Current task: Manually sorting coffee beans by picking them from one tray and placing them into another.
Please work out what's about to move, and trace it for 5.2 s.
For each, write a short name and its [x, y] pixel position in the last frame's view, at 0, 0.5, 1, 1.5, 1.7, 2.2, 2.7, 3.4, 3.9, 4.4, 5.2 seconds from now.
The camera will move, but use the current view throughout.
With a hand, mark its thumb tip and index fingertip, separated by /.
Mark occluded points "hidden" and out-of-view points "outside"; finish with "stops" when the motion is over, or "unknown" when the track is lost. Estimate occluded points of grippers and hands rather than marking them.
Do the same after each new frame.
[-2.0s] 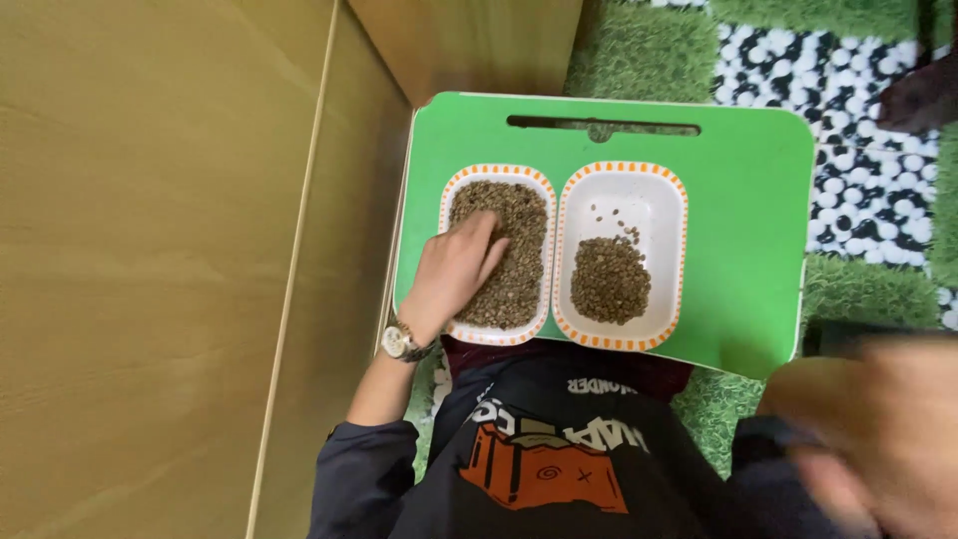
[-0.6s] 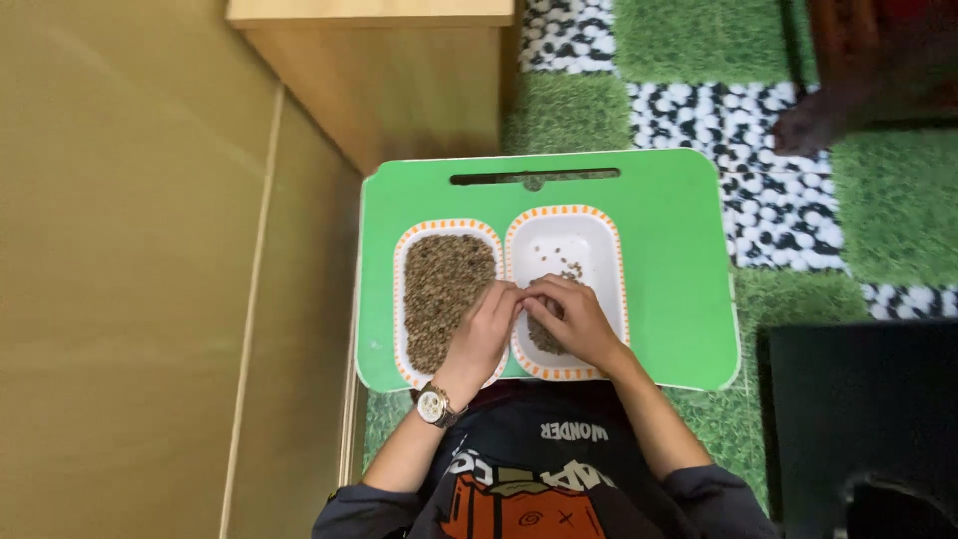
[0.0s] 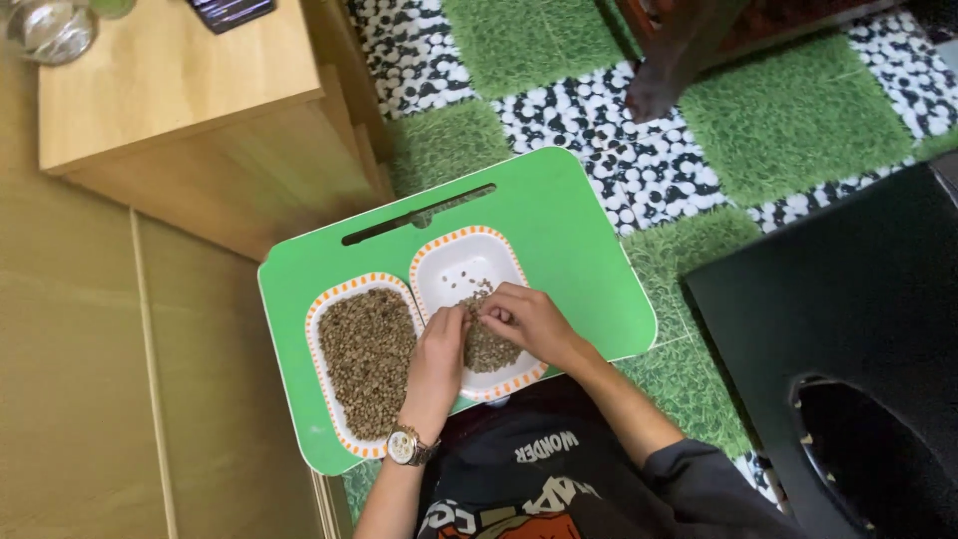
left hand: [469, 321]/[467, 320] [385, 330]/[365, 327] [373, 339]/[368, 332] [365, 348]/[364, 348] [377, 355]/[374, 353] [386, 381]/[386, 379] [370, 374]/[373, 374] [464, 337]/[455, 316] [284, 418]/[263, 417] [285, 426]/[297, 428] [283, 431]/[295, 431]
right hand: [487, 320]/[486, 318] [485, 324]/[487, 320] [461, 348]/[463, 344] [444, 359]/[448, 355] [439, 362]/[441, 360] [393, 374]/[392, 372] [395, 367]/[393, 367] [482, 324]/[485, 318] [603, 235]/[612, 223] [591, 236]/[599, 230] [583, 228]/[594, 225]

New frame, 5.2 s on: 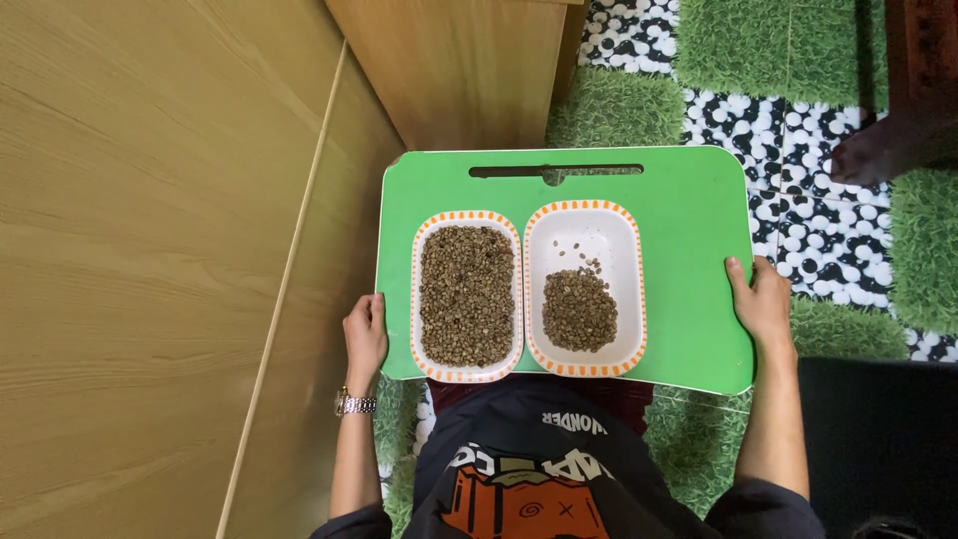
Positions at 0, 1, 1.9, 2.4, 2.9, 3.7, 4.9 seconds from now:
left hand: [379, 298]/[385, 304] [465, 262]/[462, 248] [452, 261]/[467, 247] [450, 261]/[468, 243] [524, 315]/[532, 304] [565, 310]/[595, 301] [478, 262]/[462, 249]
right hand: [733, 262]/[743, 265] [751, 264]/[768, 248] [658, 270]/[659, 266] [617, 278]/[620, 274] [540, 315]/[538, 309] [587, 313]/[586, 312] [598, 303]/[603, 299]

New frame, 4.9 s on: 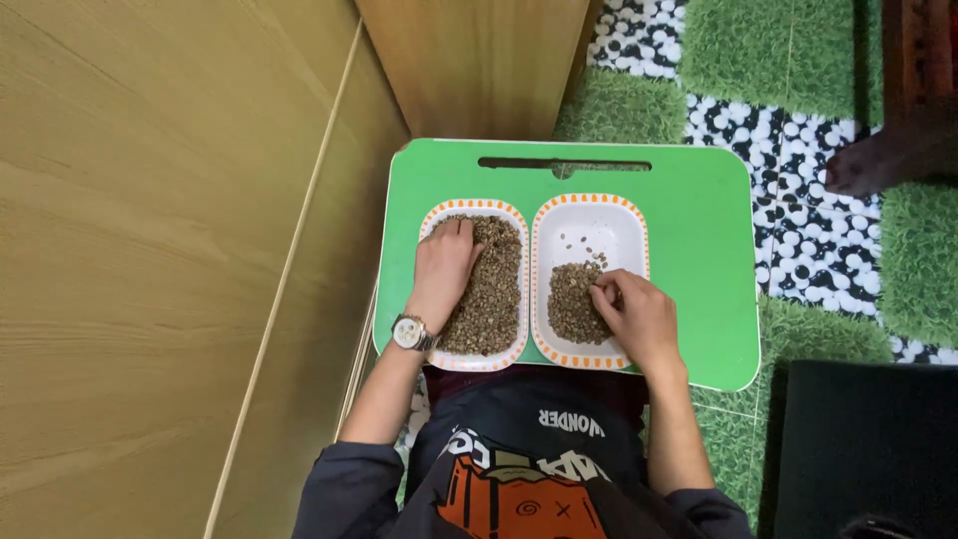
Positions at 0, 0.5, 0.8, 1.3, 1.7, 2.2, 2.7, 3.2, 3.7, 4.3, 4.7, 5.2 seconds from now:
left hand: [481, 250]/[465, 237] [468, 255]/[474, 241] [467, 253]/[475, 247] [464, 257]/[472, 255] [491, 267]/[498, 262] [521, 293]/[536, 285] [476, 271]/[484, 264] [525, 285]/[532, 279] [558, 300]/[566, 295] [556, 297]/[586, 265] [502, 274]/[497, 255] [464, 256]/[460, 242]
right hand: [598, 294]/[603, 291] [591, 298]/[596, 291] [589, 298]/[593, 291] [572, 300]/[575, 293] [565, 296]/[566, 292] [530, 294]/[533, 293] [522, 283]/[523, 281] [585, 285]/[589, 282] [566, 299]/[569, 296] [591, 296]/[599, 291] [591, 295]/[606, 286] [581, 299]/[594, 293]

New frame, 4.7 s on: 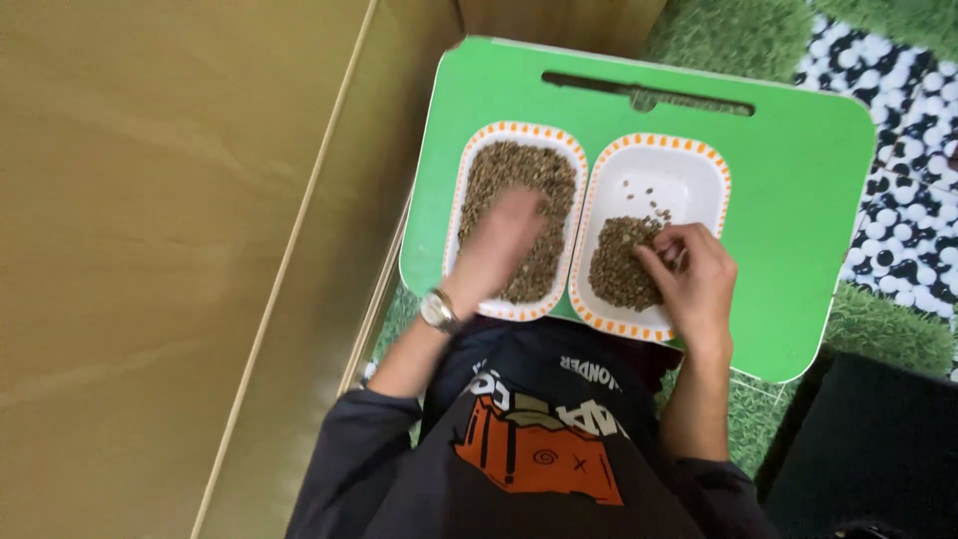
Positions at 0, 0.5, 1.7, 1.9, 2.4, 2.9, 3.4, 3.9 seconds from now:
small brown coffee bean: hidden hidden hidden hidden hidden [582, 257] [591, 261] [601, 258]
left hand: [546, 215]/[543, 193] [504, 188]/[502, 171] [492, 177]/[502, 167] [496, 174]/[505, 168] [496, 181]/[509, 174] [576, 256]/[581, 253] [586, 263]/[588, 254] [594, 260]/[595, 251]
right hand: [640, 253]/[659, 245] [627, 255]/[644, 252] [625, 253]/[636, 248] [623, 252]/[634, 247] [624, 254]/[634, 249] [584, 263]/[586, 246] [598, 268]/[596, 260] [612, 261]/[613, 260]

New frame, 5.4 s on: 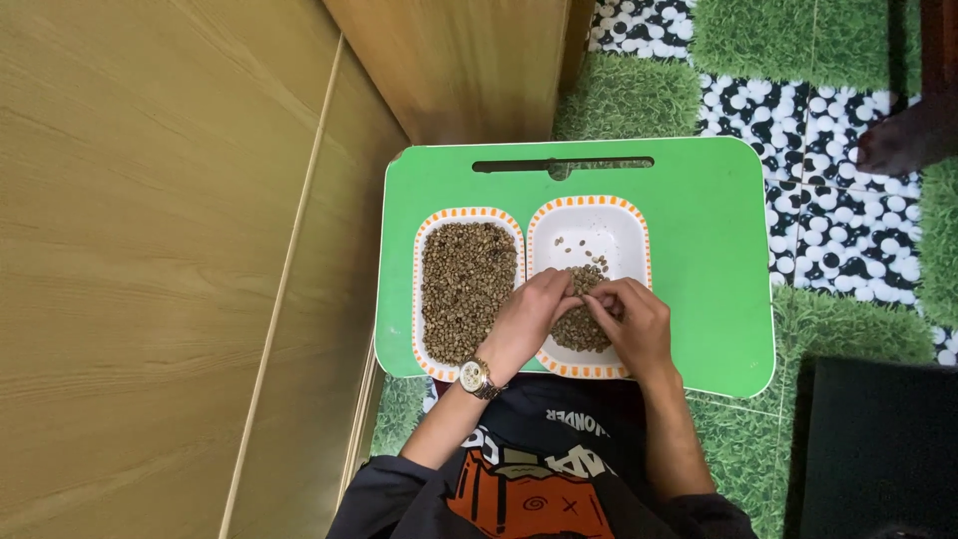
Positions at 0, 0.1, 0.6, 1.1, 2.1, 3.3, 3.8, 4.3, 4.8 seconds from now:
left hand: [578, 301]/[566, 298] [581, 299]/[567, 297] [551, 283]/[557, 266] [481, 259]/[475, 235] [462, 252]/[475, 243] [568, 307]/[572, 306] [546, 303]/[549, 292] [538, 302]/[546, 291] [486, 272]/[488, 272]
right hand: [589, 298]/[594, 296] [592, 297]/[597, 296] [597, 295]/[604, 294] [600, 294]/[604, 294] [580, 300]/[585, 298] [568, 309]/[571, 302] [568, 302]/[573, 297] [552, 303]/[550, 299] [580, 294]/[581, 289]

